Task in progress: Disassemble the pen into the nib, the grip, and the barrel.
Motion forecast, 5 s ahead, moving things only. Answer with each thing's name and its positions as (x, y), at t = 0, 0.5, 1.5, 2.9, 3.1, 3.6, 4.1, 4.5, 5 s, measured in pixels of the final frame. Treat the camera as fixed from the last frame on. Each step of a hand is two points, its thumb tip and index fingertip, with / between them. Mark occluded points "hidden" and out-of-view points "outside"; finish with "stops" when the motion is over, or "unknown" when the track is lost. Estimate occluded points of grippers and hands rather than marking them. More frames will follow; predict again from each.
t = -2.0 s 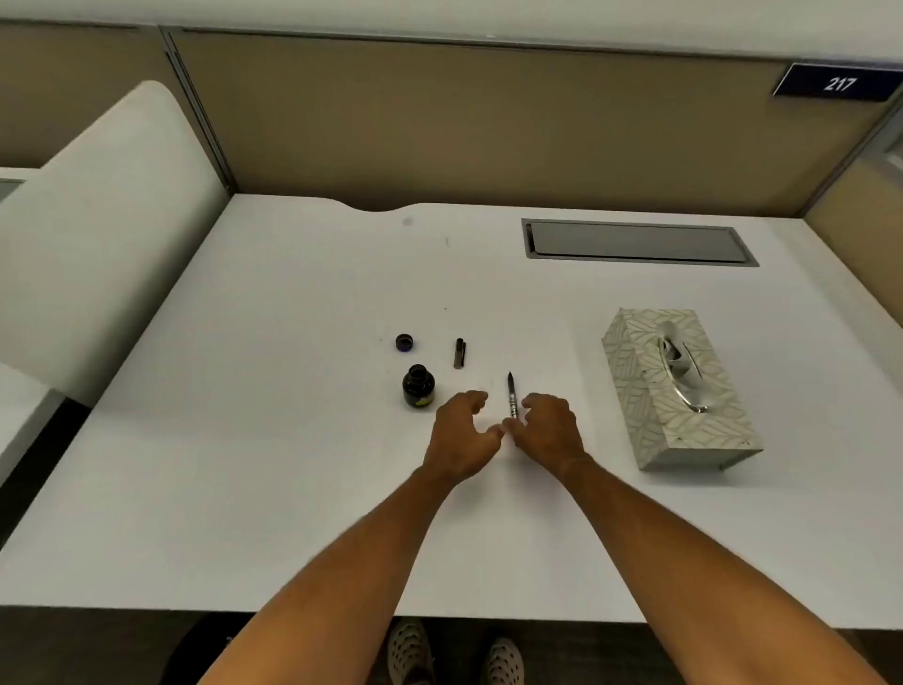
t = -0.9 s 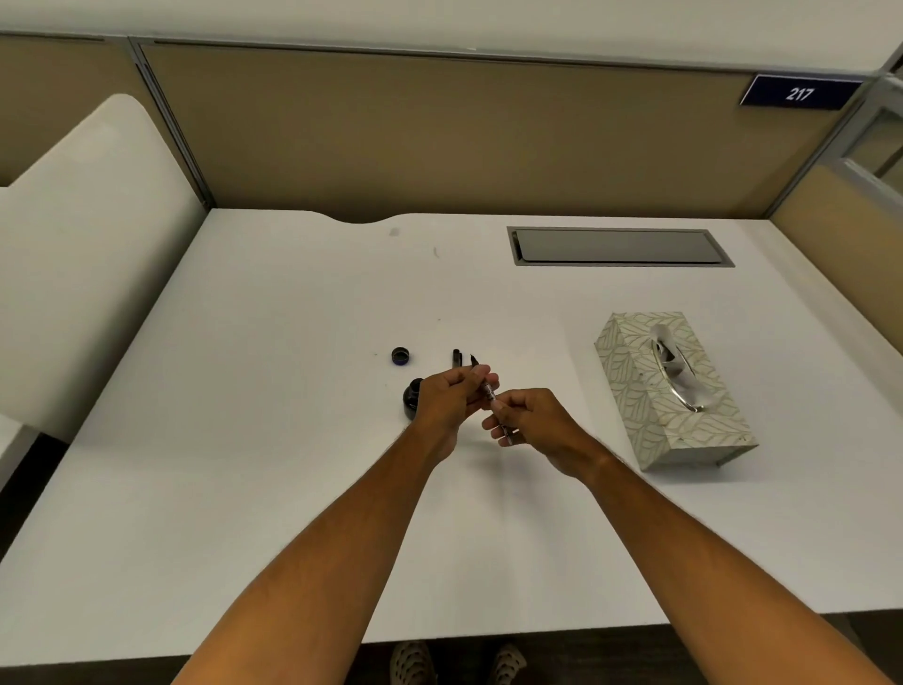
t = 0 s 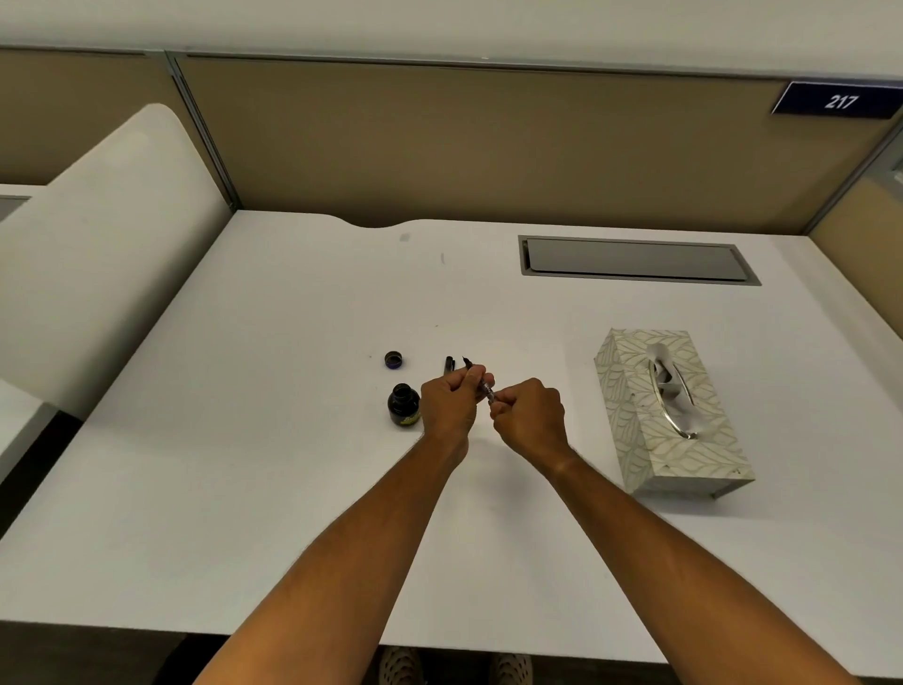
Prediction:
silver patterned pen barrel: (495, 403) (498, 400) (506, 414) (509, 407) (510, 406) (515, 404) (520, 419) (523, 435) (501, 432)
left hand: (479, 371)/(486, 371) (474, 368)/(482, 368) (472, 367)/(479, 367) (477, 361)/(482, 361) (479, 362)/(485, 363) (483, 357)/(489, 359) (470, 353)/(476, 355) (464, 355)/(469, 357) (452, 364)/(458, 368)
right hand: (498, 407)/(491, 414) (483, 400)/(489, 404) (488, 392)/(485, 402) (497, 393)/(491, 402) (495, 398)/(499, 402) (499, 386)/(498, 394) (505, 411)/(502, 413) (501, 429)/(511, 423) (491, 444)/(507, 440)

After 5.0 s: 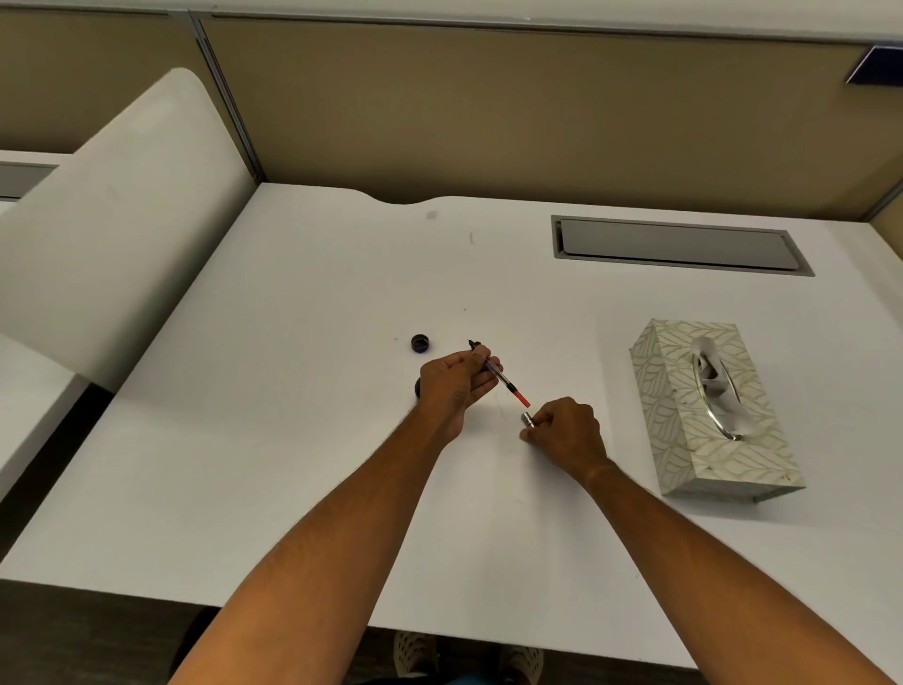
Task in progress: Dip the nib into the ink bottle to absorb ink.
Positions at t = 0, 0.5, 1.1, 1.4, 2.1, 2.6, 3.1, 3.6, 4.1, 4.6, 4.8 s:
black pen nib section with red converter: (499, 374) (476, 371) (465, 365) (445, 364) (438, 364) stops
left hand: (484, 352)/(490, 356) (458, 350)/(469, 358) (434, 383)/(427, 365) (442, 380)/(435, 362) stops
right hand: (520, 434)/(536, 431) (481, 393)/(484, 369) (469, 369)/(469, 360) (452, 364)/(455, 356) (444, 363)/(449, 353) (445, 361)/(449, 347) (443, 362)/(446, 349) stops

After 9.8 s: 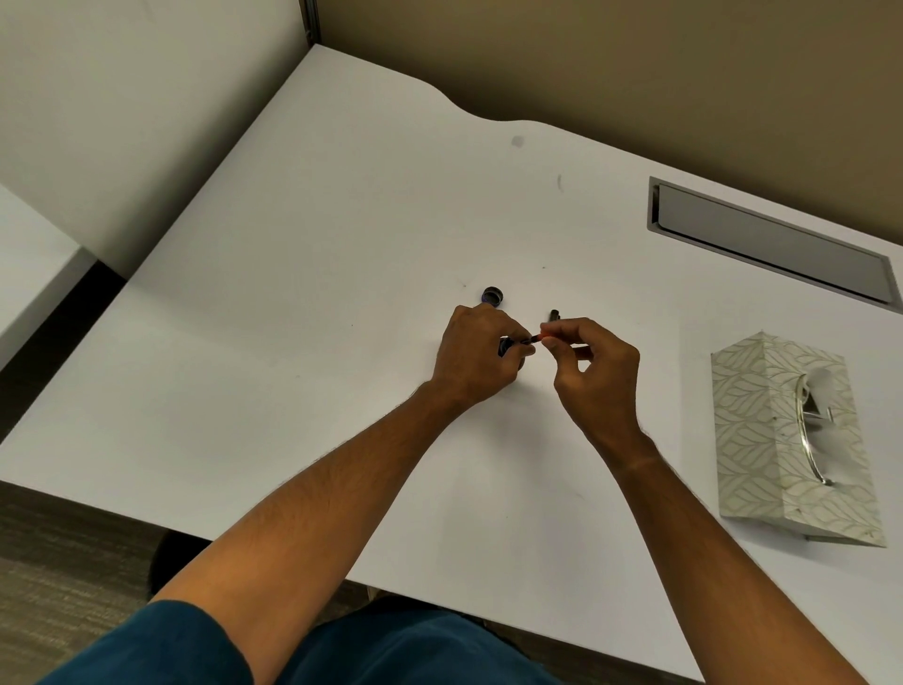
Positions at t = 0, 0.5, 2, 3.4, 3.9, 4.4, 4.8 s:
black pen nib section with red converter: (532, 339) (531, 339) (530, 338) (567, 347) stops
left hand: (529, 343)/(527, 335) (530, 343)/(527, 336) (532, 342)/(528, 335) (553, 393)/(515, 291) (545, 385)/(509, 296) stops
right hand: (551, 339)/(546, 328) (546, 336)/(549, 329) (541, 341)/(546, 327) (590, 353)/(584, 338) (592, 349)/(590, 340) stops

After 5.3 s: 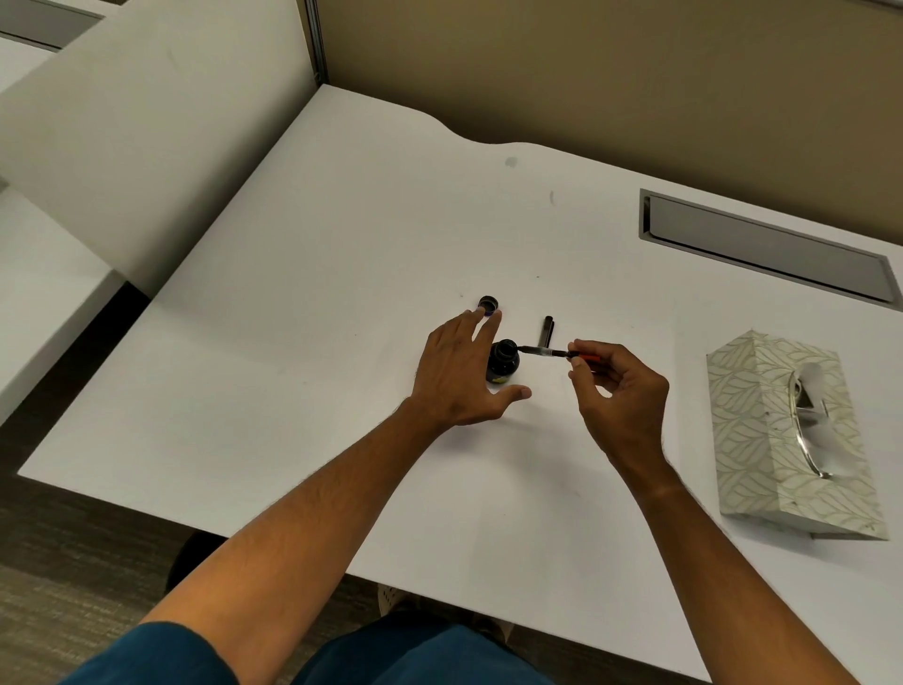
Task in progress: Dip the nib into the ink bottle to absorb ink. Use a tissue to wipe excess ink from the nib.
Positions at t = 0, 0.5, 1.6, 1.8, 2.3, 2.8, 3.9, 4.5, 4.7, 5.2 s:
black pen nib section with red converter: (560, 353) (559, 357) (653, 377) (665, 384) (659, 388) (655, 393) (642, 388) (630, 380) stops
white tissue: (810, 397) (810, 397) (810, 397) (810, 397) (810, 397) (811, 398) (793, 410) (726, 439) (719, 427) (695, 423)
left hand: (529, 387)/(495, 306) (530, 387)/(495, 306) (651, 368)/(660, 374) (668, 369)/(674, 379) (658, 366)/(667, 373) (656, 370)/(660, 378) (644, 366)/(648, 373) (629, 357)/(634, 363) (628, 358)/(632, 363) (632, 363)/(632, 370)
right hand: (576, 362)/(575, 344) (576, 369)/(572, 351) (662, 411)/(663, 407) (666, 415)/(668, 407) (726, 399)/(734, 392) (806, 407)/(818, 403) (811, 412)/(803, 371) (732, 406)/(770, 421) (736, 398)/(756, 414) (690, 392)/(676, 387)

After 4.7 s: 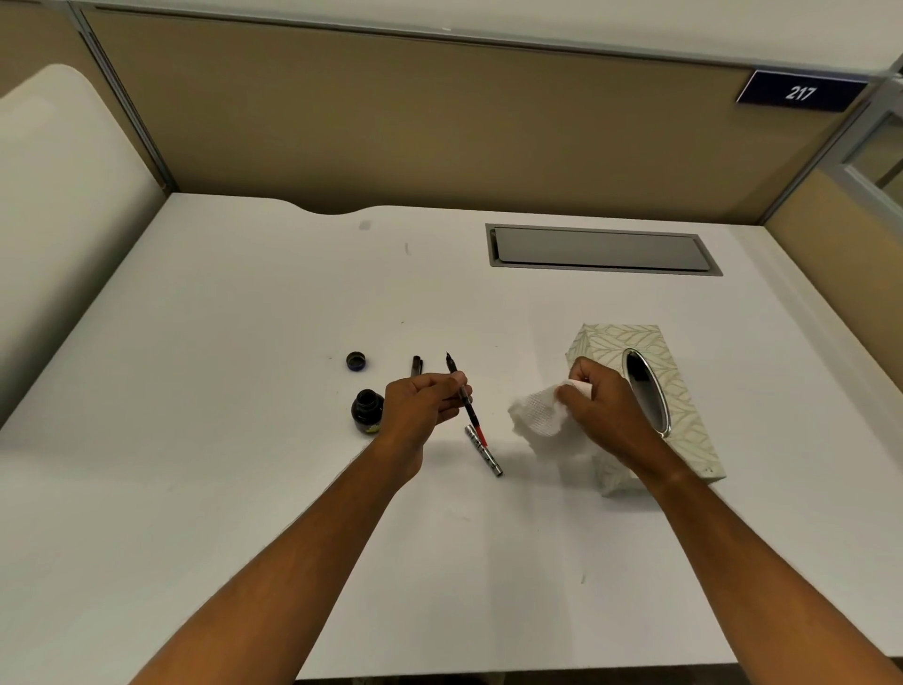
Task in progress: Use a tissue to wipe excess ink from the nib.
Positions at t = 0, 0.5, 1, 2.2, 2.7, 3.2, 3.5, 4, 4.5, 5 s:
black pen nib section with red converter: (466, 400) (466, 405) (477, 417) (474, 415) (471, 417) (475, 418) (470, 418) (466, 420) (459, 414) (461, 413)
white tissue: (552, 419) (534, 421) (508, 406) (495, 400) (495, 403) (498, 393) (495, 396) (497, 399) (499, 392) (505, 389)
left hand: (460, 379)/(466, 383) (463, 383)/(468, 389) (477, 394)/(481, 400) (471, 395)/(478, 397) (471, 398)/(478, 405) (473, 399)/(481, 403) (470, 399)/(476, 401) (467, 401)/(472, 405) (462, 393)/(464, 397) (466, 395)/(467, 393)
right hand: (558, 390)/(574, 399) (522, 395)/(511, 393) (494, 377)/(480, 369) (481, 388)/(473, 380) (484, 391)/(477, 371) (483, 379)/(479, 371) (478, 380)/(475, 373) (477, 384)/(471, 376) (502, 386)/(496, 384) (505, 388)/(489, 376)

